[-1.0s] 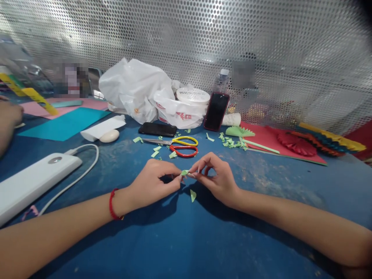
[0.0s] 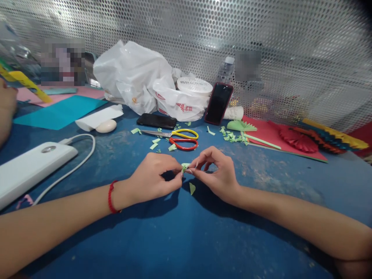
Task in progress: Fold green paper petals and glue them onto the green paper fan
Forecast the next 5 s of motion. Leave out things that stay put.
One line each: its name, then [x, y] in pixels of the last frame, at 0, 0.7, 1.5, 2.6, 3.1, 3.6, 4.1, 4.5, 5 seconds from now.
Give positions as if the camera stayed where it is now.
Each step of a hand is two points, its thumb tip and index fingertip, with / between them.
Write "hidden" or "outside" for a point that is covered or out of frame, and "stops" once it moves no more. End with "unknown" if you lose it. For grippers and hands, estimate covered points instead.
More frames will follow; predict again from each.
small folded green paper petal: [192, 188] [192, 188] [192, 188] [192, 188] [192, 188] [192, 188] [192, 188] [192, 188] [187, 174]
left hand: [182, 173]/[182, 177] [183, 172]/[186, 175] [183, 170]/[187, 172] [187, 175]/[181, 183] [188, 179]/[179, 186] [187, 184]/[183, 194] [191, 164]/[188, 165] [184, 157]/[185, 163] [191, 167]/[185, 172]
right hand: [187, 169]/[200, 166] [186, 168]/[201, 164] [191, 166]/[206, 156] [189, 171]/[194, 166] [182, 183]/[188, 185] [185, 185]/[191, 189] [230, 122]/[234, 135] [198, 194]/[191, 184] [190, 178]/[193, 174]

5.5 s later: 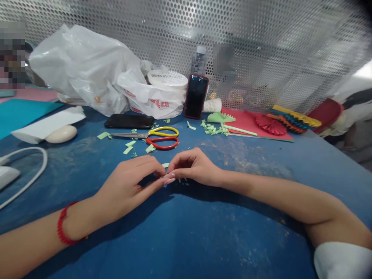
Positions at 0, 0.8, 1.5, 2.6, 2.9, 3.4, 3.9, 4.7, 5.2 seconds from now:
small folded green paper petal: [166, 178] [168, 180] [166, 185] [163, 194] [161, 194] [163, 188] [163, 180] stops
left hand: [168, 181]/[162, 181] [170, 182]/[163, 182] [168, 187]/[163, 189] [167, 204]/[159, 199] [166, 202]/[160, 198] [167, 192]/[163, 197] [170, 186]/[166, 190] [168, 188]/[166, 191] [168, 193]/[164, 194]
right hand: [166, 179]/[171, 176] [169, 182]/[171, 172] [168, 193]/[169, 181] [167, 198]/[166, 194] [166, 196]/[167, 195] [164, 187]/[169, 189] [161, 178]/[168, 181] [162, 173]/[171, 180] [161, 180]/[170, 183]

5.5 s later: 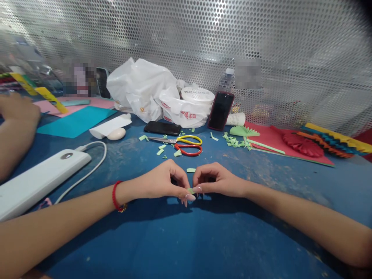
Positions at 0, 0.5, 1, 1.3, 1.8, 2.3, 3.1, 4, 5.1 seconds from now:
small folded green paper petal: [191, 191] [192, 185] [192, 182] [193, 179] [193, 172] [193, 170] [193, 168] [193, 168] [192, 172]
left hand: [194, 201]/[190, 201] [198, 182]/[192, 191] [195, 187]/[194, 187] [197, 179]/[193, 184] [195, 171]/[192, 176] [195, 172]/[192, 176] [191, 169]/[191, 174] [188, 173]/[192, 173] [190, 176]/[191, 180]
right hand: [193, 192]/[196, 190] [198, 188]/[195, 192] [196, 181]/[198, 184] [197, 176]/[199, 178] [197, 174]/[198, 171] [199, 171]/[199, 172] [202, 166]/[201, 165] [204, 165]/[197, 171] [197, 172]/[196, 172]

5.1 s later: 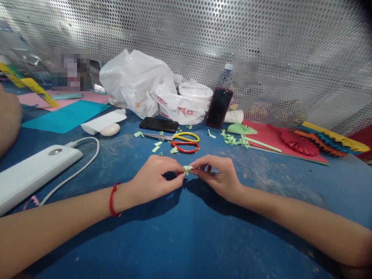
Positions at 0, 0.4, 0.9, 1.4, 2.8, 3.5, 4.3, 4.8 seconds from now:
left hand: [185, 174]/[187, 178] [186, 175]/[188, 178] [189, 175]/[188, 180] [188, 175]/[189, 178] [192, 181]/[189, 182] [193, 194]/[183, 195] [192, 211]/[211, 187] [191, 219]/[213, 195]
right hand: [193, 170]/[191, 170] [193, 170]/[192, 169] [190, 172]/[192, 169] [189, 171]/[192, 166] [191, 174]/[194, 174] [184, 186]/[189, 188] [219, 140]/[222, 142] [224, 134]/[219, 130]

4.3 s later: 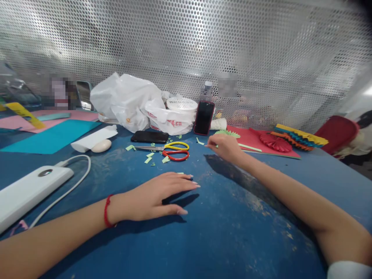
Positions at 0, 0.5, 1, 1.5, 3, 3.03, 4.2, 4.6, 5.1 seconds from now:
green pleated paper fan: [228, 133] [228, 133] [228, 133] [219, 134] [214, 139] stops
pile of folded green paper petals: [217, 147] [217, 147] [217, 147] [217, 147] [217, 147] [217, 147] [219, 163] stops
left hand: [185, 213]/[200, 189] [185, 220]/[203, 196] [185, 220]/[204, 197] unknown
right hand: [207, 147]/[209, 148] [210, 141]/[207, 138] [211, 141]/[208, 138] [221, 138]/[218, 140] [218, 141]/[218, 144] [217, 142]/[218, 146] [212, 150]/[208, 156] [216, 151]/[218, 157] [231, 148]/[227, 151]

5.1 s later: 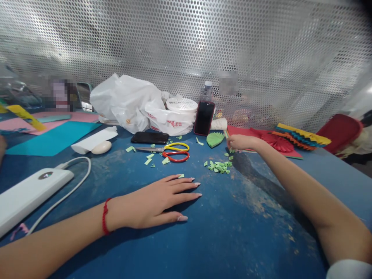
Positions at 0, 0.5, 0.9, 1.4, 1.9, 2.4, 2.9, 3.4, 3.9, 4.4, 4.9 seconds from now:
pile of folded green paper petals: [219, 166] [219, 166] [218, 172] [219, 179] [218, 181] [214, 198] stops
left hand: [185, 222]/[204, 199] [184, 220]/[203, 193] [185, 214]/[196, 181] [186, 213]/[197, 181] [185, 213]/[197, 181] [186, 213]/[196, 182] [185, 213]/[197, 182] [185, 216]/[200, 182] [185, 239]/[203, 188] [189, 246]/[209, 196] [217, 247]/[234, 199]
right hand: [232, 149]/[228, 151] [232, 150]/[227, 153] [208, 156]/[204, 160] [204, 165]/[204, 170] [220, 173]/[219, 177] [221, 164]/[216, 166] [218, 166]/[214, 172] [204, 172]/[213, 179] [201, 175]/[204, 181] [186, 174]/[197, 176] [188, 166]/[199, 167]

